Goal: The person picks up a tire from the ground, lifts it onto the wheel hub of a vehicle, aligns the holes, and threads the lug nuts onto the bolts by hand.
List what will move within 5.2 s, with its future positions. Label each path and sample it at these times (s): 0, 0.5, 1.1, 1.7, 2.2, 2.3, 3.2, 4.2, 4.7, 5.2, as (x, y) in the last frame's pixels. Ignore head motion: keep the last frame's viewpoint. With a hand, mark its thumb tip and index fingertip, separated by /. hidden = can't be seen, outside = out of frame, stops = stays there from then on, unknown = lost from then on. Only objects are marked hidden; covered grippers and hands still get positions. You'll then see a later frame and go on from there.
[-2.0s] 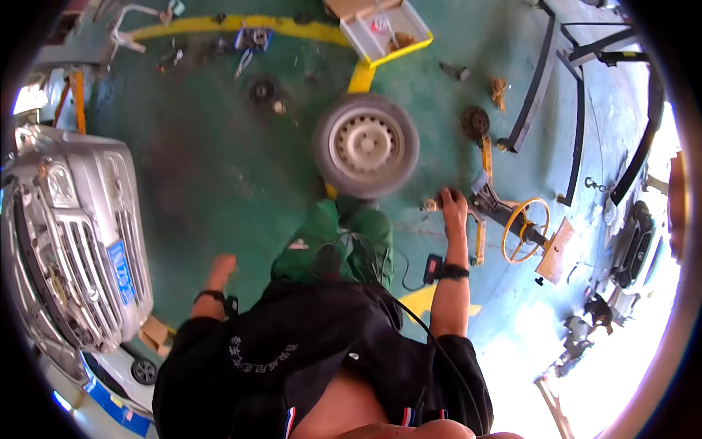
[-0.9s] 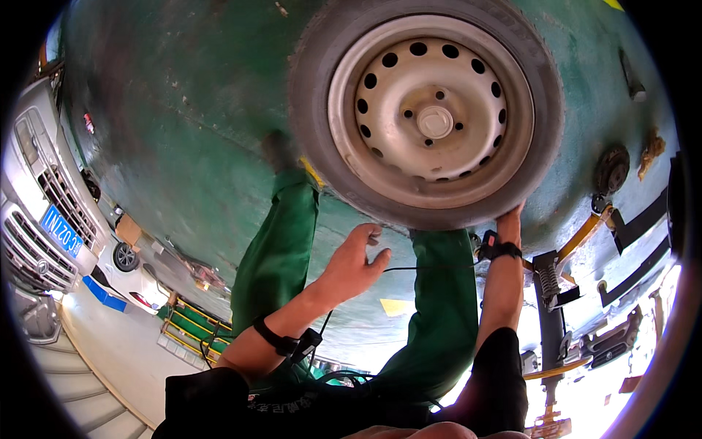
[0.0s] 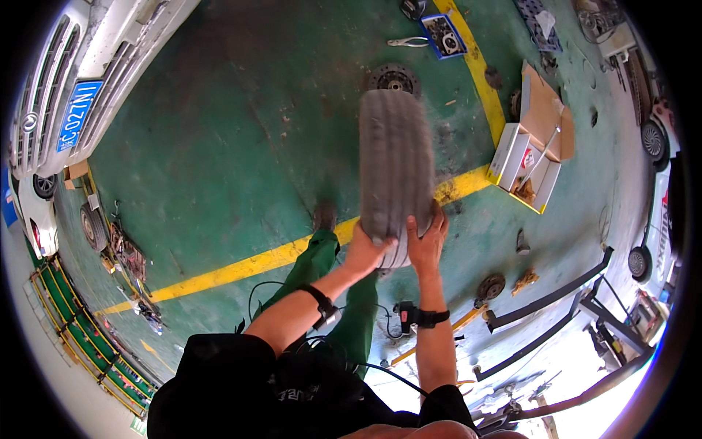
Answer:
tire on a steel wheel rim: (396, 176) (348, 117) (323, 19) outside outside outside outside outside outside outside
left hand: (396, 241)/(367, 217) (325, 83)/(327, 107) (317, 70)/(287, 82) outside outside outside outside outside outside outside
right hand: (411, 218)/(441, 209) (373, 166)/(410, 147) outside/(379, 11) outside outside outside outside outside outside outside

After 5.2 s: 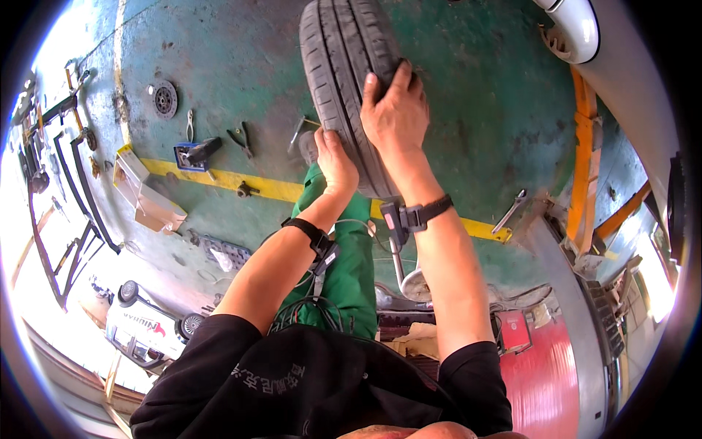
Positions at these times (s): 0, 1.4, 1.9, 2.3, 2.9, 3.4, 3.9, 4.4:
tire on a steel wheel rim: (356, 88) (398, 96) (405, 94) (388, 84) (388, 68) (395, 70) (399, 82) (403, 88)
left hand: (326, 132)/(329, 125) (376, 116)/(359, 78) (401, 80)/(424, 61) (327, 62)/(345, 38) (313, 63)/(320, 39) (357, 44)/(371, 22) (359, 38)/(376, 17) (361, 39)/(375, 20)
right hand: (374, 79)/(409, 64) (483, 74)/(481, 53) (496, 153)/(501, 135) (456, 114)/(468, 94) (461, 45)/(459, 30) (498, 93)/(497, 79) (494, 100)/(493, 84) (492, 102)/(492, 87)

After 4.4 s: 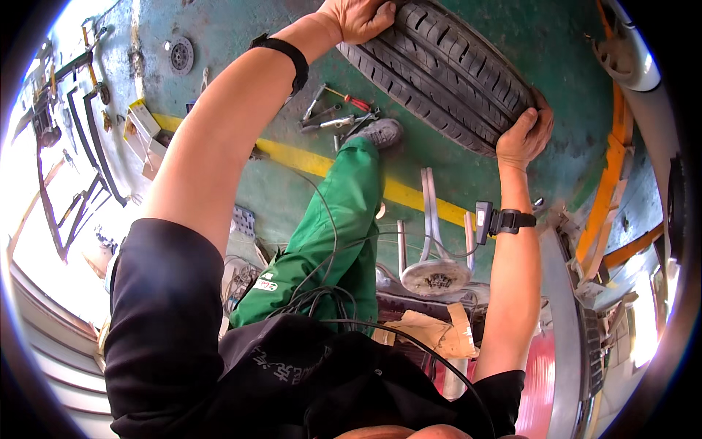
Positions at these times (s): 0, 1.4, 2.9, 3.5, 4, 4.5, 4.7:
tire on a steel wheel rim: (437, 69) outside outside outside outside (453, 0) outside
left hand: (394, 7)/outside outside outside outside outside outside outside
right hand: (533, 105)/(535, 89) outside outside/(516, 0) outside/(515, 2) outside outside (524, 8)/(537, 17)

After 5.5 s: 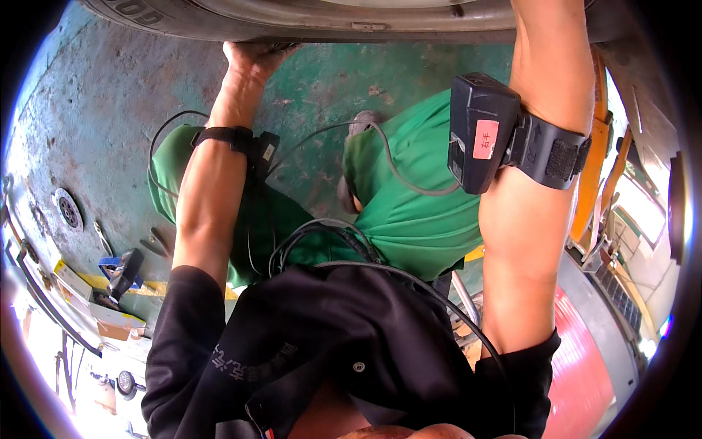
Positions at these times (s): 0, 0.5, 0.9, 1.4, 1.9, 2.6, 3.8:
tire on a steel wheel rim: (367, 11) (389, 6) (382, 10) (394, 5) outside outside outside
left hand: (238, 17)/(274, 11) (233, 17)/(270, 6) (208, 17)/(240, 11) (204, 18)/(237, 10) (217, 14)/(249, 6) (206, 8)/(246, 1) (169, 8)/outside
right hand: (544, 165)/(547, 163) (551, 164)/(553, 162) (548, 157)/(548, 154) (547, 146)/(548, 144) (553, 135)/(553, 136) unknown

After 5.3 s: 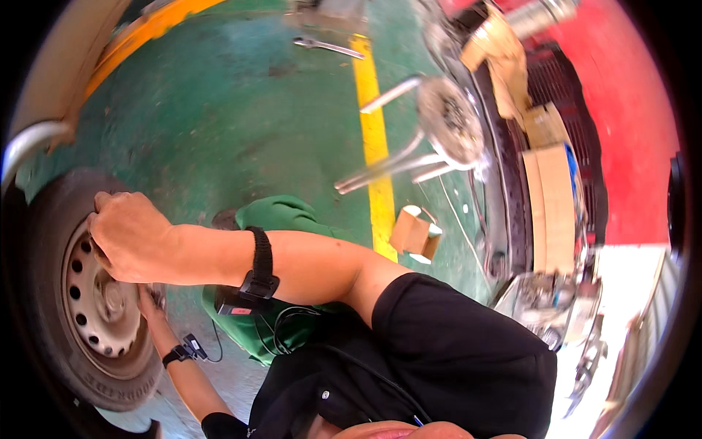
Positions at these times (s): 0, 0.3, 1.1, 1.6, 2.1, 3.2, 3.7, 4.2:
tire on a steel wheel rim: (97, 294) (91, 288) (95, 284) (94, 282) (95, 281) (95, 280) (96, 299) (94, 270)
handful of metal lug nuts: (455, 114) (455, 114) (451, 113) (448, 112) (450, 111) (489, 102) (134, 245) (148, 272)
left hand: (140, 279)/(146, 279) (138, 286)/(142, 283) (138, 293)/(146, 292) (137, 292)/(149, 294) (137, 291)/(149, 293) (138, 292)/(149, 293) (127, 267)/(144, 243) (135, 269)/(139, 264)
right hand: (106, 249)/(116, 235) (186, 114)/(193, 109) (450, 127)/(455, 111) (447, 124)/(452, 106) (451, 127)/(452, 108) (496, 93)/(487, 86) (142, 250)/(138, 238) (118, 252)/(118, 254)

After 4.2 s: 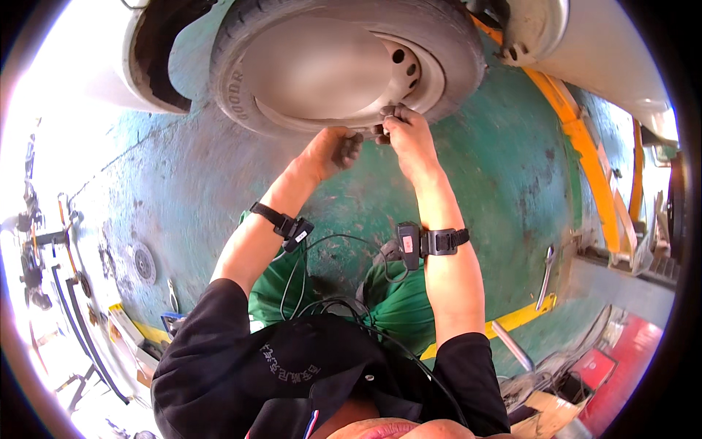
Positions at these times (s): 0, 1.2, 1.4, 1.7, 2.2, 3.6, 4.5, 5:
handful of metal lug nuts: (350, 149) (295, 172) (304, 170) (306, 171) (309, 174) (299, 174) stops
single metal lug nut: (386, 115) (342, 95) (347, 94) (352, 92) (359, 90) (363, 81) (361, 81) (368, 86)
left hand: (353, 133)/(358, 139) (298, 164)/(302, 163) (309, 160)/(313, 161) (322, 157)/(323, 162) (325, 157)/(328, 160) (322, 148)/(326, 151) (321, 147)/(325, 148) (324, 152)/(330, 157)
right hand: (384, 121)/(378, 118) (349, 92)/(346, 93) (354, 92)/(349, 92) (358, 90)/(351, 90) (365, 85)/(355, 89) (364, 76)/(359, 81) (362, 75)/(354, 82) (366, 77)/(359, 86)

